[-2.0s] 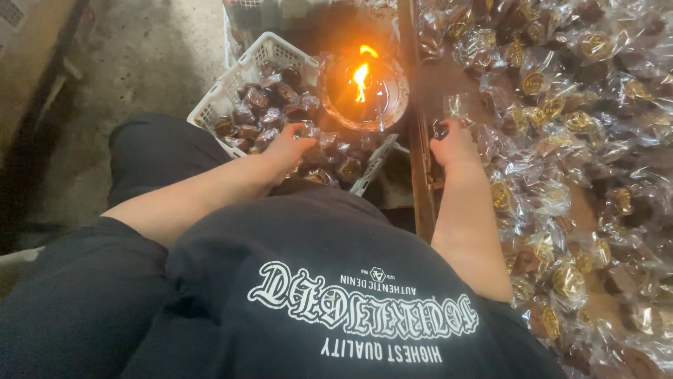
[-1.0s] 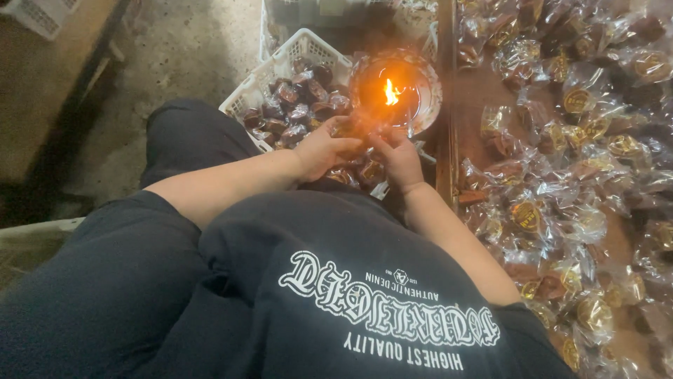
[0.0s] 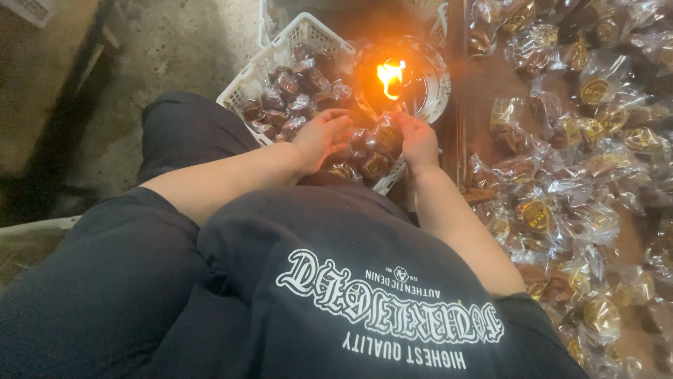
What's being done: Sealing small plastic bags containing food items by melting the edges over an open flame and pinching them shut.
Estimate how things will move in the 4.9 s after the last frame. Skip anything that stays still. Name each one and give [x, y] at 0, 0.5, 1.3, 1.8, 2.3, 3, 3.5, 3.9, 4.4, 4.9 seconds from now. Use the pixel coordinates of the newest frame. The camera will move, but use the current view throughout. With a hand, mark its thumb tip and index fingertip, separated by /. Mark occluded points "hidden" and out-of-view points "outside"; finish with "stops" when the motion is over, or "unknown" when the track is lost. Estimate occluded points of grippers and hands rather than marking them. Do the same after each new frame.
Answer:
clear bag with brown snack: [387, 136] [368, 144] [344, 132] hidden hidden hidden hidden hidden hidden hidden
clear bag with brown snack: [509, 124] [509, 124] [504, 122] [385, 120] [354, 134] [363, 157] [387, 163] [377, 165] [376, 143] [377, 144]
left hand: [347, 116]/[347, 111] [362, 158]/[368, 135] [346, 139]/[340, 120] [365, 121]/[365, 111] [366, 133]/[364, 126] [343, 114]/[346, 132] [382, 159]/[387, 145] [376, 135]/[375, 134] [358, 112]/[351, 100] [372, 148]/[363, 130]
right hand: [386, 113]/[388, 123] [376, 128]/[379, 137] [481, 134]/[502, 118] [391, 136]/[407, 108] [355, 147]/[370, 124] [386, 146]/[376, 132] [396, 128]/[398, 114] [379, 128]/[381, 132] [378, 129]/[383, 129] [395, 121]/[385, 121]

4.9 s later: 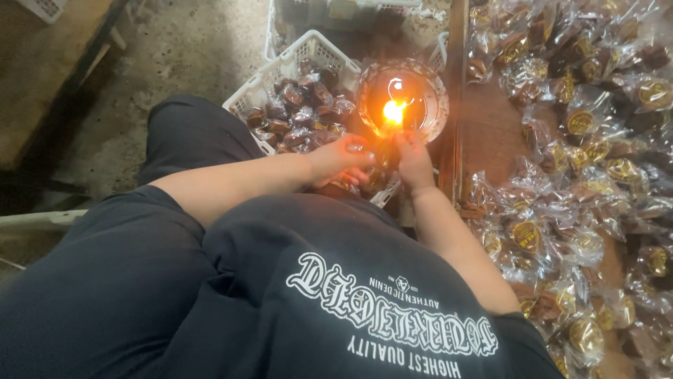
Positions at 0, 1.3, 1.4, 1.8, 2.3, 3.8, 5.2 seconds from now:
clear bag with brown snack: [383, 154] [346, 146] [348, 147] [349, 149] hidden hidden hidden
clear bag with brown snack: hidden hidden [523, 177] [503, 164] [373, 153] [370, 143] [379, 148]
left hand: [374, 159]/[365, 142] [348, 154]/[347, 138] [349, 160]/[349, 143] [352, 158]/[354, 146] [368, 155]/[372, 134] [367, 148]/[366, 116] [374, 149]/[372, 135]
right hand: [397, 135]/[388, 134] [506, 167]/[529, 159] [507, 183]/[535, 178] [491, 178]/[510, 153] [365, 159]/[376, 129] [367, 144]/[375, 132] [385, 130]/[389, 135]

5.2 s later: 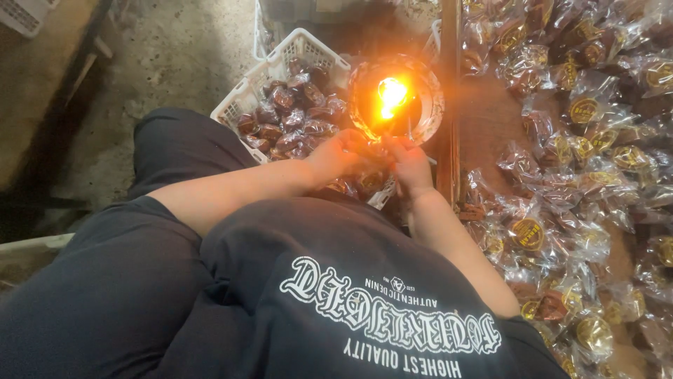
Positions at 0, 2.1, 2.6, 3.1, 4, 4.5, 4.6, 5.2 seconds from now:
clear bag with brown snack: hidden hidden hidden hidden [522, 143] [373, 145] [368, 150] [373, 169]
right hand: [378, 136]/[382, 139] [372, 142]/[372, 137] [455, 111]/[451, 108] [568, 158]/[588, 159] [492, 150]/[508, 138] [407, 137]/[390, 143] [381, 156]/[384, 147] [376, 147]/[376, 148]

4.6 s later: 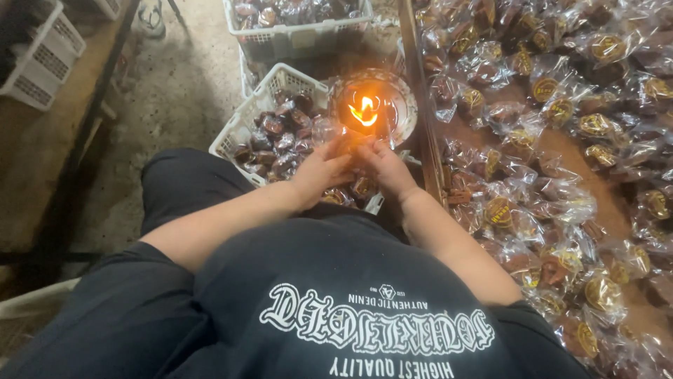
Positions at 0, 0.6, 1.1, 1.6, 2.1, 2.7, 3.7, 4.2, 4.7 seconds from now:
clear bag with brown snack: [345, 145] [353, 162] [340, 163] [368, 153] [355, 170] [338, 168] hidden hidden hidden
clear bag with brown snack: hidden hidden hidden hidden hidden [464, 137] [354, 180] [369, 153] [350, 164]
left hand: [357, 152]/[348, 133] [352, 147]/[354, 143] [327, 135]/[326, 133] [340, 150]/[337, 142] [336, 178]/[348, 163] [344, 175]/[341, 161] [354, 159]/[353, 158] [341, 147]/[338, 140] [348, 174]/[349, 155]
right hand: [357, 148]/[359, 141] [352, 142]/[353, 145] [346, 156]/[345, 152] [373, 137]/[373, 138] [355, 152]/[361, 146] [453, 142]/[457, 132] [352, 156]/[358, 147] [371, 139]/[372, 141] [358, 148]/[360, 152]

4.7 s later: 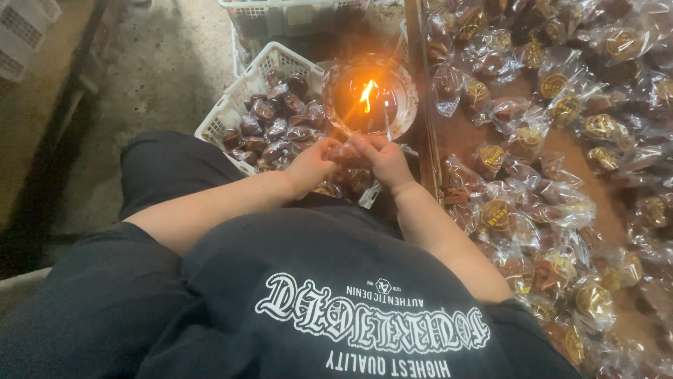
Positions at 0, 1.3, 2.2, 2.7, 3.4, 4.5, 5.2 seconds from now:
clear bag with brown snack: hidden hidden hidden [542, 187] [346, 160] [346, 168] [361, 147]
clear snack bag with gold label: [495, 215] [495, 215] [508, 147] [508, 147] hidden hidden hidden
left hand: [342, 166]/[345, 146] [261, 142]/[264, 140] [266, 146]/[267, 142] [267, 146]/[267, 141] [345, 160]/[347, 139] [349, 158]/[348, 151] [349, 159]/[341, 139]
right hand: [355, 139]/[357, 144] [521, 231]/[565, 210] [475, 196]/[526, 166] [514, 178]/[531, 184] [382, 137]/[377, 136] [354, 151]/[355, 148] [369, 135]/[372, 136]

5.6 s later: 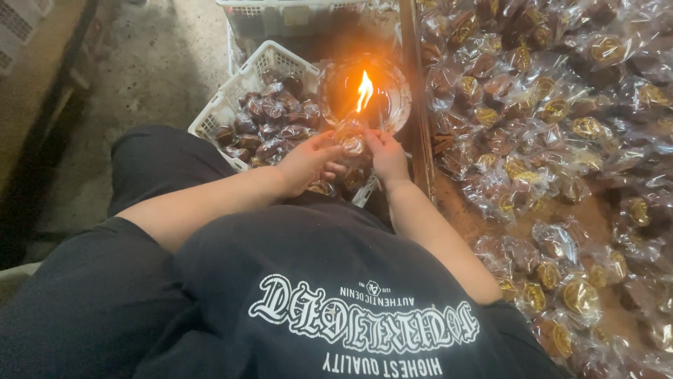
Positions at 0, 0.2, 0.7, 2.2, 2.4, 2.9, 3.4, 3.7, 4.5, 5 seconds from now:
clear bag with brown snack: [351, 141] [343, 159] [306, 139] hidden hidden hidden hidden hidden hidden hidden
clear bag with brown snack: hidden hidden [454, 118] [330, 172] [332, 176] [329, 169] [338, 169] [336, 173] [334, 170] [332, 166]
left hand: [345, 149]/[334, 131] [336, 162]/[342, 145] [317, 155]/[304, 125] [339, 165]/[341, 143] [339, 169]/[342, 151] [338, 159]/[339, 148] [340, 164]/[340, 151] [341, 150]/[346, 151] [336, 142]/[344, 142] [325, 130]/[334, 133]
right hand: [362, 128]/[363, 132] [349, 143]/[354, 144] [438, 122]/[462, 112] [340, 153]/[344, 146] [339, 159]/[336, 159] [341, 159]/[340, 150] [338, 153]/[348, 146] [341, 147]/[344, 144] [333, 160]/[333, 159] [336, 158]/[336, 159]

